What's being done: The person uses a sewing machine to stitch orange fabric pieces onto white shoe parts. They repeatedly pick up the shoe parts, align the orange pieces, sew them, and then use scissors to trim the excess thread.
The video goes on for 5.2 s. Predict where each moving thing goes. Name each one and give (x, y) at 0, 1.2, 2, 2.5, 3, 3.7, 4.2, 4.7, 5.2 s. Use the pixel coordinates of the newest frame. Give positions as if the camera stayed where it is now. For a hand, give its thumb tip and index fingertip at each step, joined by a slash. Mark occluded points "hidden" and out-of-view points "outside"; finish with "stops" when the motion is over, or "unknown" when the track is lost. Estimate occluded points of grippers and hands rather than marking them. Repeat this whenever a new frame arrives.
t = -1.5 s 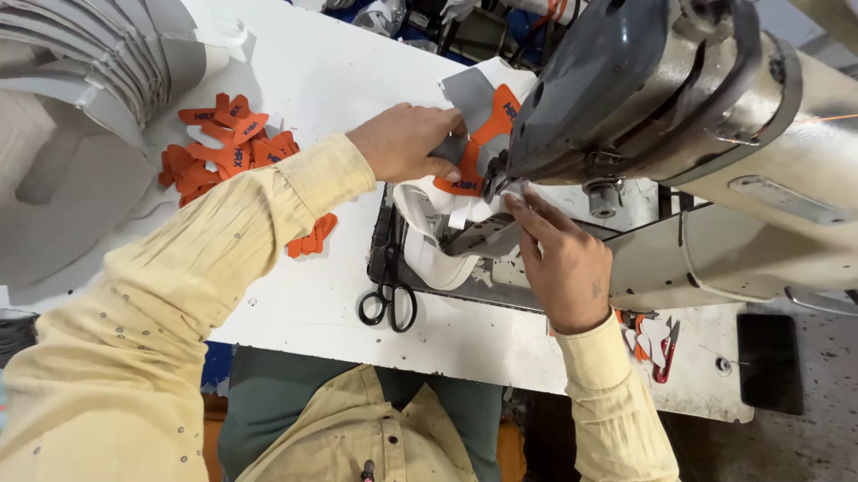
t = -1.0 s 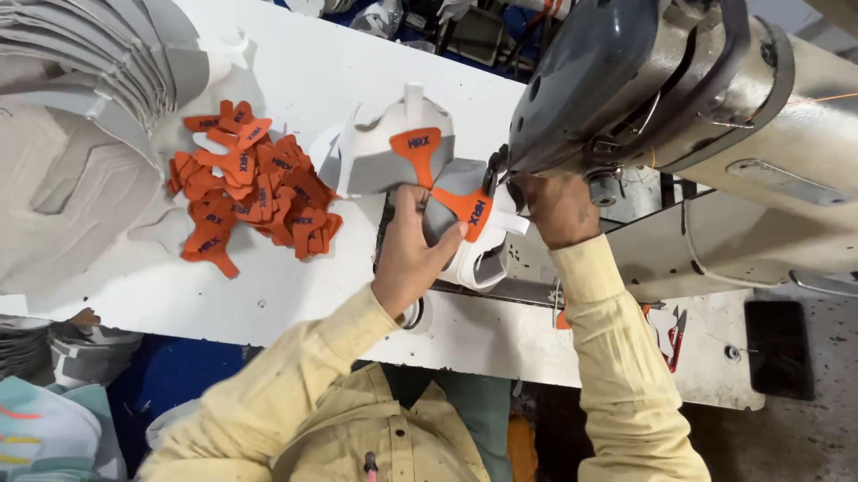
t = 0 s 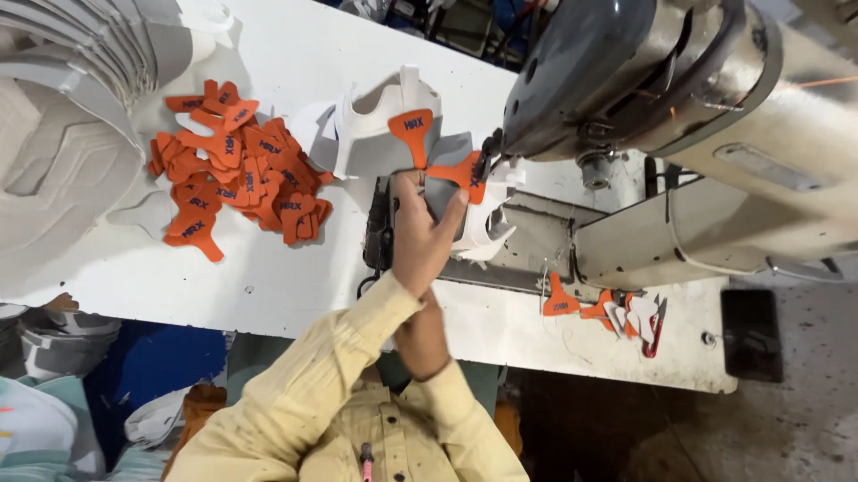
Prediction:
white and grey shoe upper with orange patch: (389, 129) (373, 163) (373, 174) (395, 50) hidden hidden hidden hidden hidden
white and grey shoe upper with orange patch: (472, 198) (472, 219) (472, 219) (472, 219) (464, 207) (459, 191) (462, 195) stops
black scissors: (378, 261) (404, 253) (421, 257) (407, 271) (413, 276) stops
left hand: (465, 198)/(433, 180) (374, 225)/(354, 208) (364, 222)/(347, 204) (355, 124)/(320, 78) (469, 184)/(469, 176) (471, 168)/(470, 150) (473, 166)/(460, 153) (413, 180)/(409, 173) (438, 220)/(440, 209)
right hand: (390, 306)/(395, 280) (415, 276)/(410, 270) (404, 282)/(409, 272) (423, 306)/(425, 281) (489, 255)/(504, 221) (482, 244)/(483, 210) (512, 236)/(501, 198) (516, 233)/(506, 195) (498, 239)/(511, 190)

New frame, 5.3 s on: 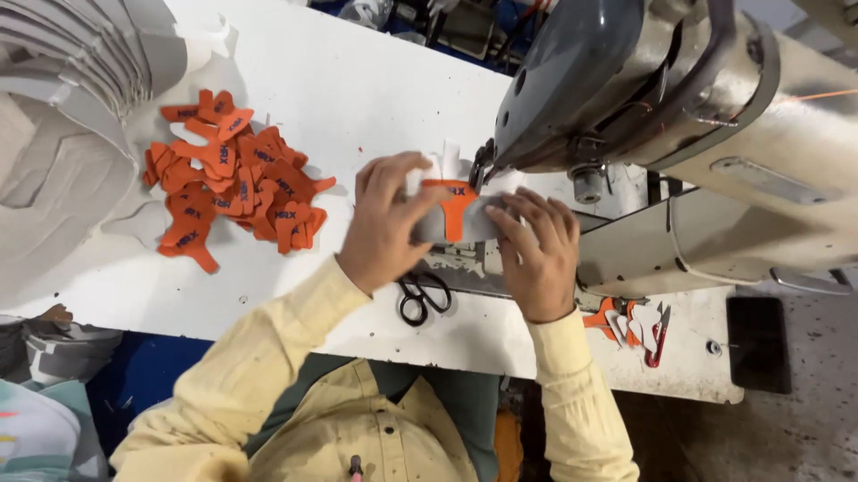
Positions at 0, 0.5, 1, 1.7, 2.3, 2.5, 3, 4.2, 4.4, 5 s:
white and grey shoe upper with orange patch: (459, 208) (458, 214) (465, 204) (472, 181) (470, 166) stops
white and grey shoe upper: hidden hidden hidden hidden (9, 226) (49, 206) (389, 287) (400, 251) (397, 248) (387, 254)
left hand: (434, 233)/(443, 198) (452, 267)/(452, 224) (465, 253)/(464, 214) (436, 207)/(446, 183) (172, 203)/(134, 181) outside (289, 229)/(272, 216) (422, 302)/(407, 297) (418, 297)/(403, 297) (413, 291)/(382, 296)
right hand: (496, 242)/(492, 210) (513, 210)/(497, 202) (524, 198)/(501, 183) (683, 266)/(695, 234) (603, 340)/(608, 308) (494, 330)/(481, 318) (480, 333)/(488, 297) (470, 290)/(463, 266) (452, 296)/(460, 265) (456, 299)/(448, 273)

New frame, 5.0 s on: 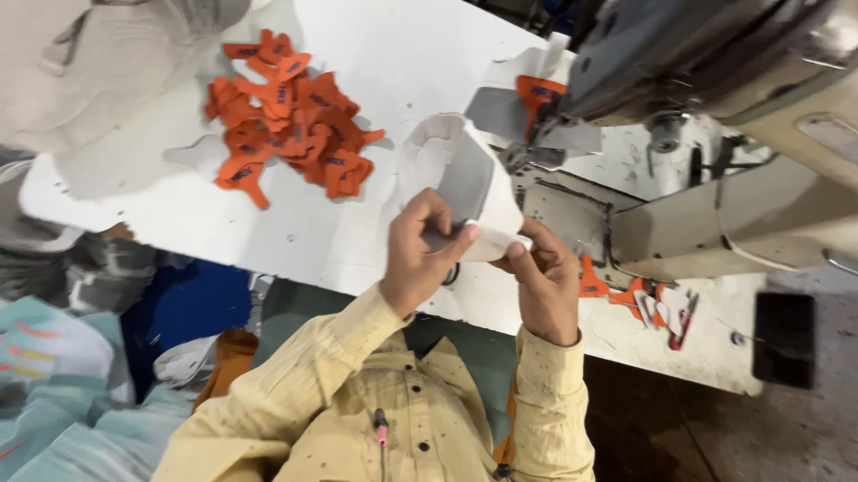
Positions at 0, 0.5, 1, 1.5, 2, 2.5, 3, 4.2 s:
white and grey shoe upper: (460, 185) (451, 201) (455, 201) (462, 198) (470, 186) (476, 178) (473, 175) (438, 185)
orange HRX patch with white backing: (198, 153) (203, 155) (208, 156) (307, 166) (393, 194) (472, 232) (483, 216) (449, 232)
left hand: (476, 228)/(444, 231) (257, 166)/(221, 147) (215, 170)/(188, 159) (312, 198)/(296, 188) (384, 204)/(391, 174) (462, 223)/(467, 206) (476, 211)/(474, 195) (448, 232)/(434, 212)
right hand: (514, 243)/(507, 219) (497, 243)/(506, 224) (501, 250)/(509, 233) (501, 241)/(508, 223) (505, 226)/(508, 207) (505, 223)/(509, 205) (502, 222)/(506, 202) (473, 244)/(483, 225)

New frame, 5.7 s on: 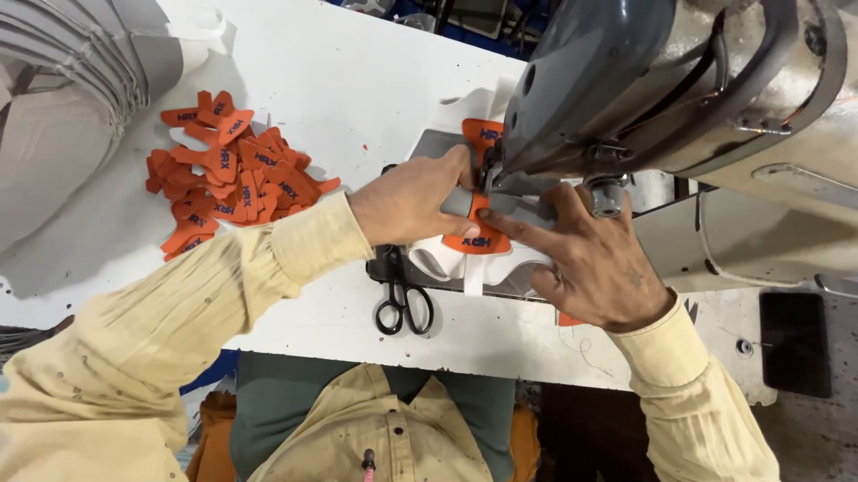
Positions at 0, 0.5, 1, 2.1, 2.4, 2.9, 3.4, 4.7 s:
white and grey shoe upper with orange patch: (469, 137) (469, 137) (486, 105) (499, 88) (492, 86) (462, 106) (399, 133) (392, 157)
white and grey shoe upper: (483, 241) (482, 227) (480, 220) (465, 208) (459, 209) (465, 229) (472, 219) (475, 225)
orange HRX patch with white backing: (477, 232) (477, 216) (482, 198) (474, 166) (468, 168) (465, 192) (465, 198) (470, 200)
black scissors: (398, 285) (398, 285) (398, 285) (398, 285) (398, 285) (398, 285) (398, 285) (425, 301)
left hand: (475, 232)/(465, 178) (470, 212)/(465, 158) (473, 183)/(491, 134) (460, 161)/(476, 125) (457, 170)/(460, 125) (459, 201)/(442, 156) (471, 216)/(442, 193) (387, 190)/(340, 163)
right hand: (546, 264)/(495, 214) (541, 262)/(512, 221) (538, 260)/(509, 217) (531, 233)/(505, 199) (537, 224)/(509, 194) (549, 195)/(549, 183) (524, 156)/(515, 137) (415, 336)/(420, 307)

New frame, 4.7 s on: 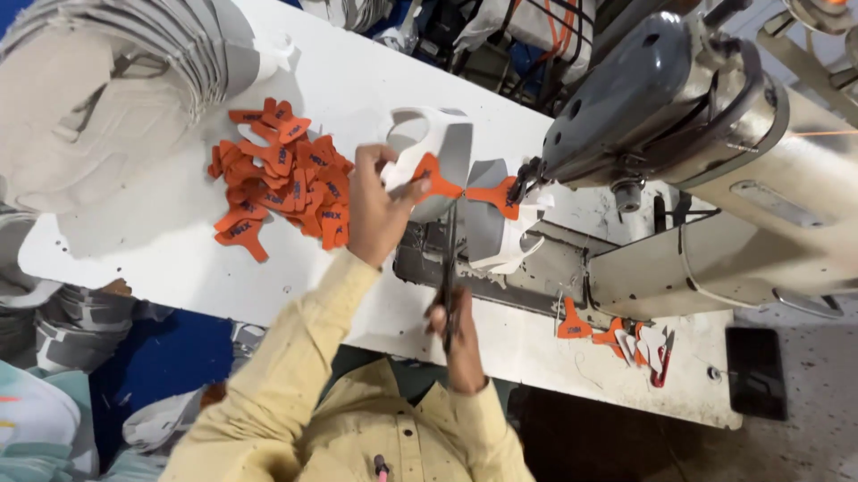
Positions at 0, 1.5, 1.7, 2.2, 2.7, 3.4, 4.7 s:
white and grey shoe upper: (500, 217) (499, 202) (501, 198) (497, 206) (498, 209) stops
orange HRX patch with white backing: (499, 195) (503, 170) (502, 162) (497, 167) (497, 170) (498, 170) (507, 208)
black scissors: (449, 278) (415, 270) stops
left hand: (433, 179)/(395, 154) (503, 181)/(496, 167) (503, 177)/(493, 166) (498, 186)/(476, 183) (495, 188)/(477, 186) (451, 190)/(442, 164) (498, 259)/(505, 224)
right hand: (437, 309)/(438, 290) (512, 252)/(513, 219) (524, 245)/(521, 209) (531, 244)/(526, 210) (533, 245)/(525, 211) (530, 247)/(523, 211) (546, 216)/(533, 203)

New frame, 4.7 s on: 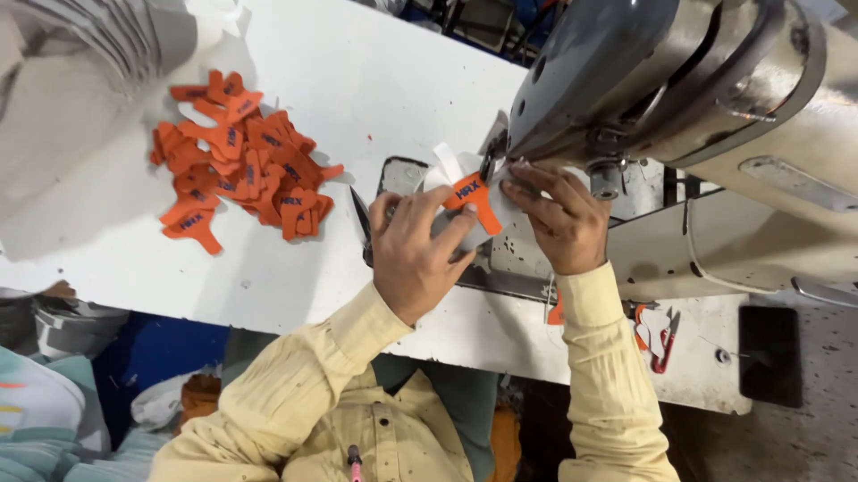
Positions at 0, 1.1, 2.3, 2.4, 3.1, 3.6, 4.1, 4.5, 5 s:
white and grey shoe upper: (469, 198) (487, 156) stops
white and grey shoe upper: hidden (14, 146) outside (69, 212) (425, 244) (413, 250) (403, 251) (400, 250) (386, 263)
orange HRX patch with white backing: (471, 198) (477, 137) (489, 146) stops
left hand: (470, 254)/(471, 216) (463, 183)/(463, 168) outside outside (453, 268)/(433, 226) (443, 293)/(429, 265) (433, 279)/(422, 280) (434, 276)/(417, 282) (352, 255)/(337, 244)
right hand: (528, 199)/(508, 186) (747, 256)/(793, 275) (415, 346)/(398, 340) (413, 337)/(393, 330) (493, 298)/(483, 268) (482, 279)/(475, 260) (476, 283)/(468, 263) (475, 286)/(461, 268) (459, 284)/(460, 276)

